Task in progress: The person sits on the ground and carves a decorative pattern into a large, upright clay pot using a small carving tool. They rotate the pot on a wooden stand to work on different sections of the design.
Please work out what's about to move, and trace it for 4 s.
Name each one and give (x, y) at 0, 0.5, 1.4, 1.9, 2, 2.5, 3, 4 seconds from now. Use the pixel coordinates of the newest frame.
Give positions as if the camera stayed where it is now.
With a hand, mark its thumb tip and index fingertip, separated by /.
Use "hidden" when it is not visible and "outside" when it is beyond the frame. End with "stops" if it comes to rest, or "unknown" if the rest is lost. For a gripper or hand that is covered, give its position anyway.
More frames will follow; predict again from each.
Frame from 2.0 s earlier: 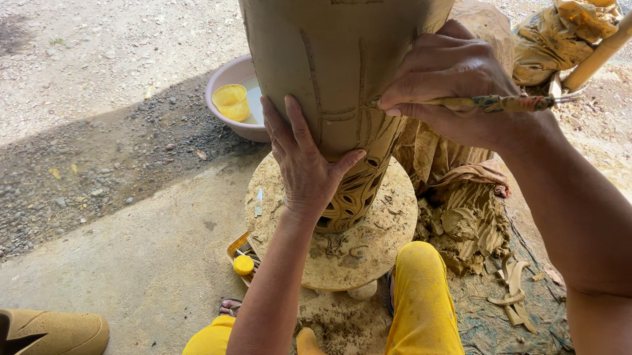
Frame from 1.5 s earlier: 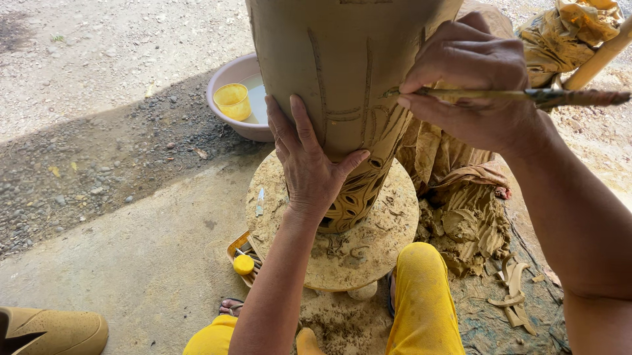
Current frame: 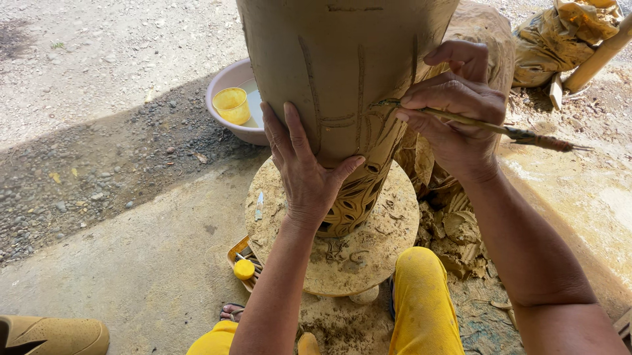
thin carving tool: (484, 125) (482, 120) (488, 114) (526, 116) (522, 121) (479, 190) (488, 156) (466, 154)
tall carved clay pot: (342, 106) (336, 108) (336, 108) (334, 107) (334, 105) (327, 103) (329, 106) (334, 106)
left hand: (367, 163)/(285, 107) (362, 163)/(281, 110) (362, 163)/(280, 110) (361, 163)/(279, 107) (360, 161)/(278, 105) (358, 186)/(344, 185) (345, 173)/(269, 124) (340, 172)/(268, 122)
right hand: (397, 110)/(408, 105) (404, 104)/(416, 99) (412, 102)/(424, 95) (454, 82)/(471, 84) (453, 83)/(466, 88) (414, 186)/(410, 186) (453, 127)/(462, 121) (423, 118)/(436, 117)

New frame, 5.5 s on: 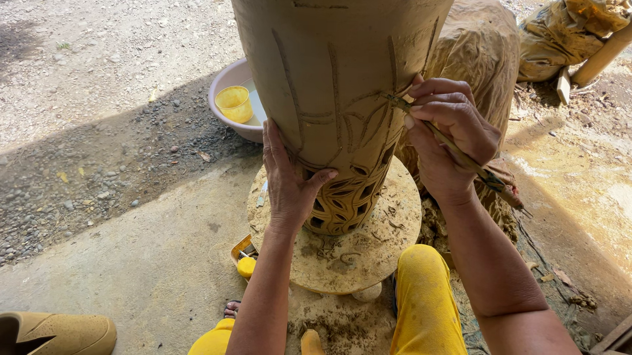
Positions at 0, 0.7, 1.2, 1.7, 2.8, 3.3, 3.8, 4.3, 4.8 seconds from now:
thin carving tool: (454, 151) (434, 163) (463, 153) (517, 114) (406, 143) (410, 140) (409, 133) (398, 132) (394, 148)
tall carved clay pot: (338, 106) (341, 106) (339, 107) (339, 105) (349, 99) stops
left hand: (339, 175)/(269, 121) (340, 173)/(269, 120) (341, 172)/(268, 121) (341, 172)/(268, 120) (353, 171)/(280, 126) (355, 171)/(280, 129) (357, 173)/(284, 133) stops
right hand: (406, 114)/(414, 113) (376, 128)/(389, 127) (393, 114)/(406, 117) (462, 86)/(474, 86) (381, 95)/(392, 101) (386, 86)/(398, 95) (390, 84)/(399, 95) (385, 88)/(394, 99) (380, 100)/(390, 115)

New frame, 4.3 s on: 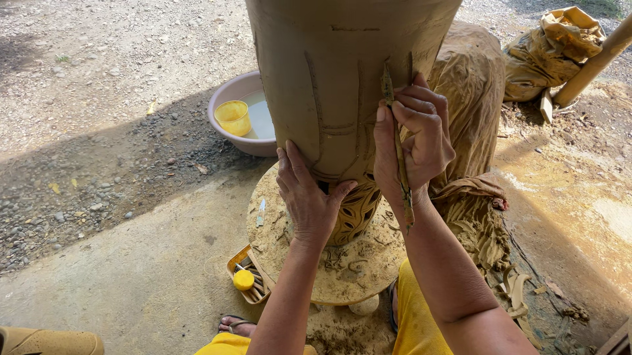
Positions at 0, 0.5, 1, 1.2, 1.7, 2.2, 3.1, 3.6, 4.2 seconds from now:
thin carving tool: (398, 144) (394, 159) (398, 166) (402, 174) (423, 142) (410, 151) (395, 180) (396, 248) (431, 243)
tall carved clay pot: (349, 113) (347, 115) (346, 116) (345, 116) (344, 113) (344, 115) (341, 115) (336, 118) (331, 122)
left hand: (358, 183)/(287, 146) (358, 184)/(286, 147) (357, 184)/(285, 146) (357, 184)/(285, 146) (355, 185)/(285, 146) (356, 185)/(285, 147) (355, 185)/(284, 146) (344, 212)/(344, 201) (300, 267)/(250, 259)
right hand: (385, 102)/(394, 112) (380, 114)/(390, 127) (377, 124)/(389, 138) (380, 126)/(392, 144) (403, 101)/(413, 110) (396, 110)/(403, 121) (377, 138)/(387, 149) (359, 229)/(367, 231) (396, 237)/(397, 233)

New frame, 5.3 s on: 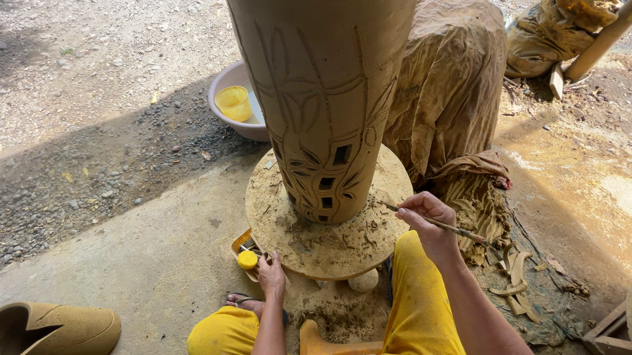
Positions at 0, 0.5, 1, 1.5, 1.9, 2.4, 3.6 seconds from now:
thin carving tool: (434, 223) (435, 224) (439, 220) (433, 220) (437, 222) (431, 218) (417, 211)
tall carved clay pot: (326, 104) (329, 107) (334, 107) (323, 103) (319, 99) (329, 112) (316, 113)
left hand: (276, 238)/(259, 241) (295, 247)/(268, 242) (294, 240)/(253, 236) (302, 250)/(265, 247) (294, 248)/(264, 245) (310, 260)/(273, 252) (283, 210)/(268, 197)
right hand: (401, 211)/(404, 207) (400, 213)/(401, 209) (408, 203)/(405, 199) (401, 203)/(399, 197) (408, 205)/(405, 201) (403, 199)/(400, 193) (386, 185)/(387, 179)

